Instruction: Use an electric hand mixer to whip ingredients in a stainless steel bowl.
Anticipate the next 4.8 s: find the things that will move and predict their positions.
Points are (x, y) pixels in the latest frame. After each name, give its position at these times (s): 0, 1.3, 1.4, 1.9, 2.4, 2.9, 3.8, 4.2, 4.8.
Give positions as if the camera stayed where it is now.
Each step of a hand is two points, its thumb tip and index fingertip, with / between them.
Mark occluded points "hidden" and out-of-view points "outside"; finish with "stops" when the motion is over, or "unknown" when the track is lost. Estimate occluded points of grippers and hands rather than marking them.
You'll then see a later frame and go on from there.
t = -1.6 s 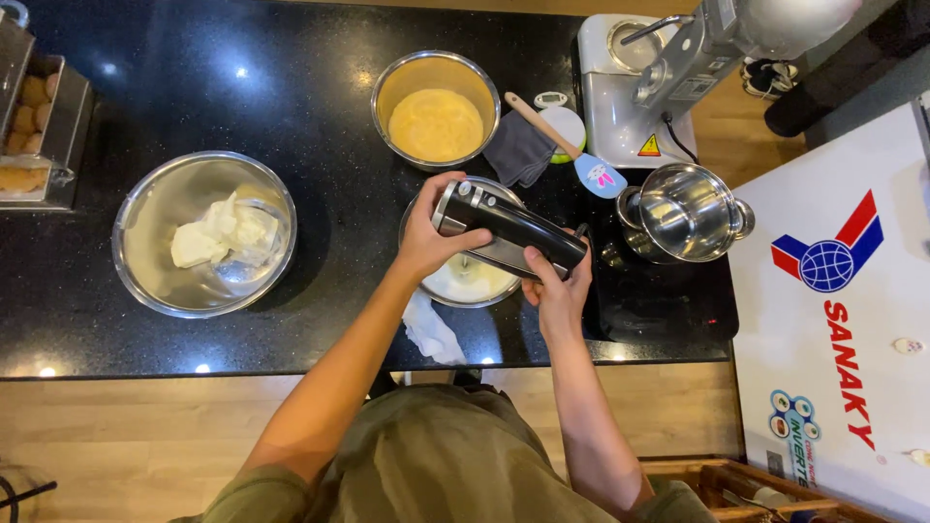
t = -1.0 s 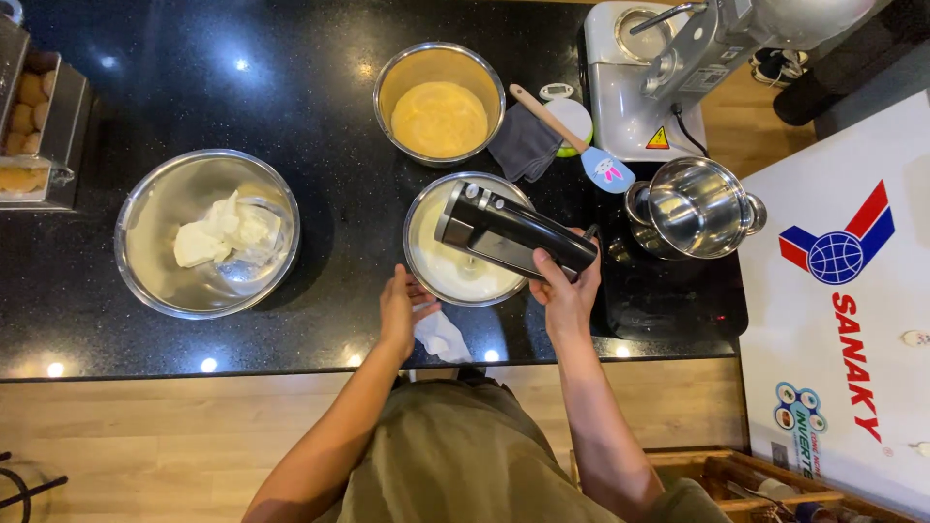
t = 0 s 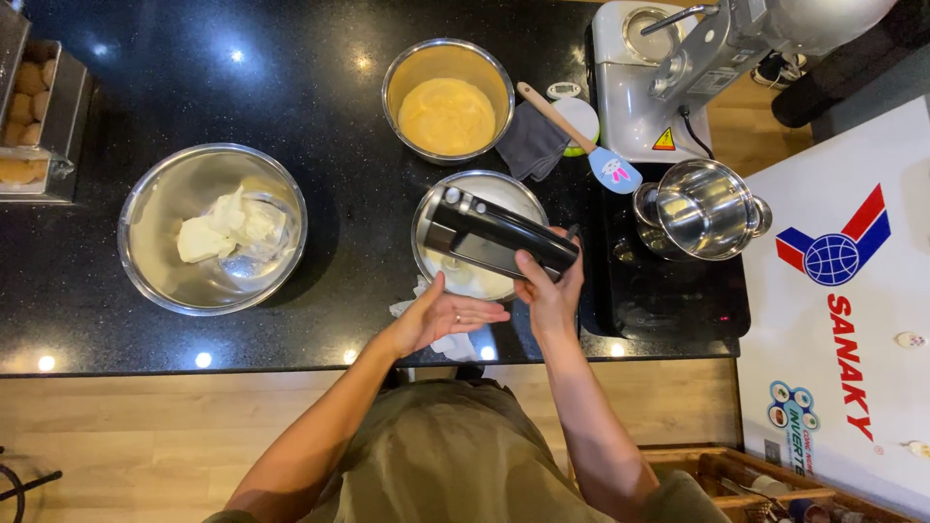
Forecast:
black electric hand mixer: (500, 235) (529, 239) (511, 233) (525, 233) (527, 228) (511, 218) (501, 222) (525, 231) (528, 235)
left hand: (441, 272)/(501, 309) (424, 259)/(499, 299) stops
right hand: (521, 254)/(548, 233) (551, 260)/(575, 236) (534, 252)/(558, 229) (548, 253)/(572, 230) (548, 246)/(572, 222) (534, 239)/(559, 216) (524, 242)/(549, 219) (545, 252)/(573, 230) (550, 252)/(578, 230)

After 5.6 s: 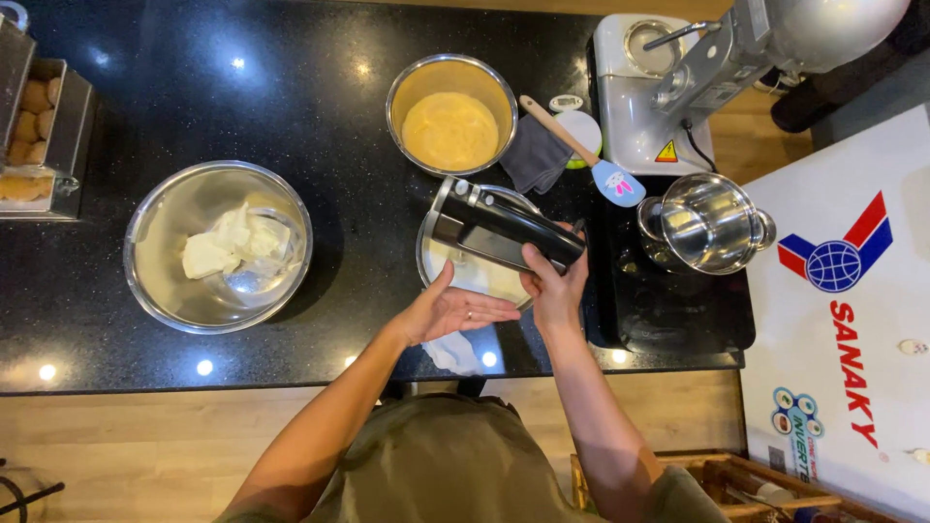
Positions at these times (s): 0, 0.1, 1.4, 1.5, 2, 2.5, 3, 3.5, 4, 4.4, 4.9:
white paper towel: (449, 352) (449, 352) (428, 324) (434, 332) (438, 334) (433, 331) (433, 331) (446, 350) (436, 332) (437, 341) (426, 339)
left hand: (445, 260)/(511, 307) (444, 259)/(511, 306) (466, 334)/(462, 357) (468, 328)/(459, 353) (490, 346)/(455, 358) (478, 404)/(435, 399) (477, 386)/(454, 381) (478, 333)/(467, 348) (467, 323)/(457, 330) (442, 304)/(428, 328) (448, 332)/(428, 344)

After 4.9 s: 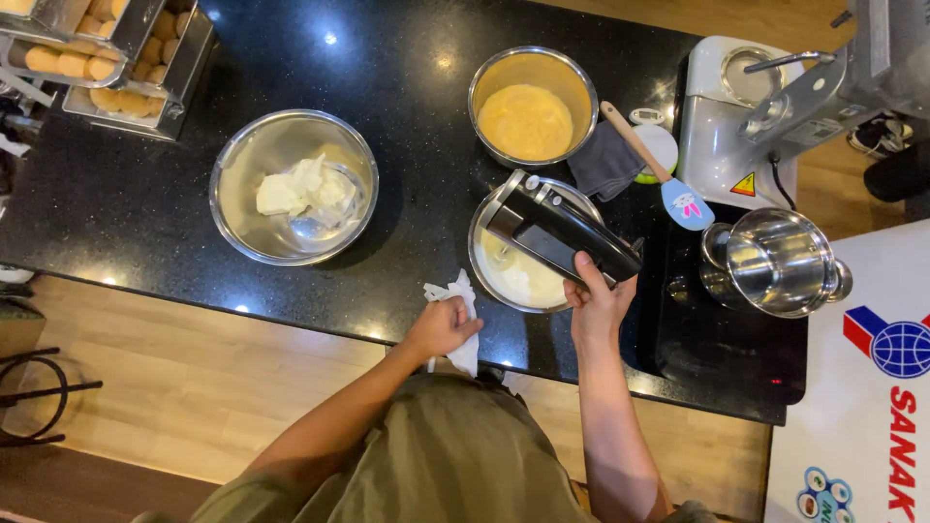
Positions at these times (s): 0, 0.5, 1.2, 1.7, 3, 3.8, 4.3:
white paper towel: (458, 320) (425, 303) (444, 326) (512, 347) (460, 328) stops
left hand: (479, 320)/(457, 328) (428, 305)/(416, 272) (436, 303)/(434, 269) (497, 328)/(497, 313) (510, 324)/(540, 353) (504, 243)/(564, 314) (499, 246)/(562, 314)

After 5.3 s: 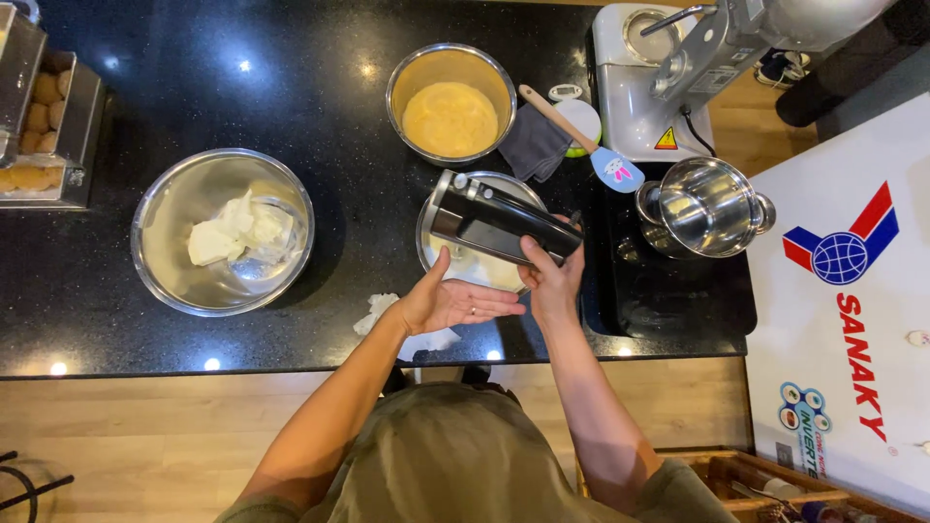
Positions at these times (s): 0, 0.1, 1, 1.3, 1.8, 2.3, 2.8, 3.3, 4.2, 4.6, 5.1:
black electric hand mixer: (504, 221) (501, 217) (502, 230) (502, 210) (530, 214) (539, 236) (527, 230) (519, 223) (519, 220) (532, 231) (530, 231)
right hand: (527, 240)/(552, 219) (524, 236)/(547, 217) (525, 248)/(547, 225) (525, 229)/(549, 210) (553, 233)/(572, 220) (563, 257)/(588, 236) (551, 248)/(574, 225) (542, 243)/(565, 223) (542, 243)/(563, 223) (555, 249)/(577, 229) (552, 249)/(577, 228)

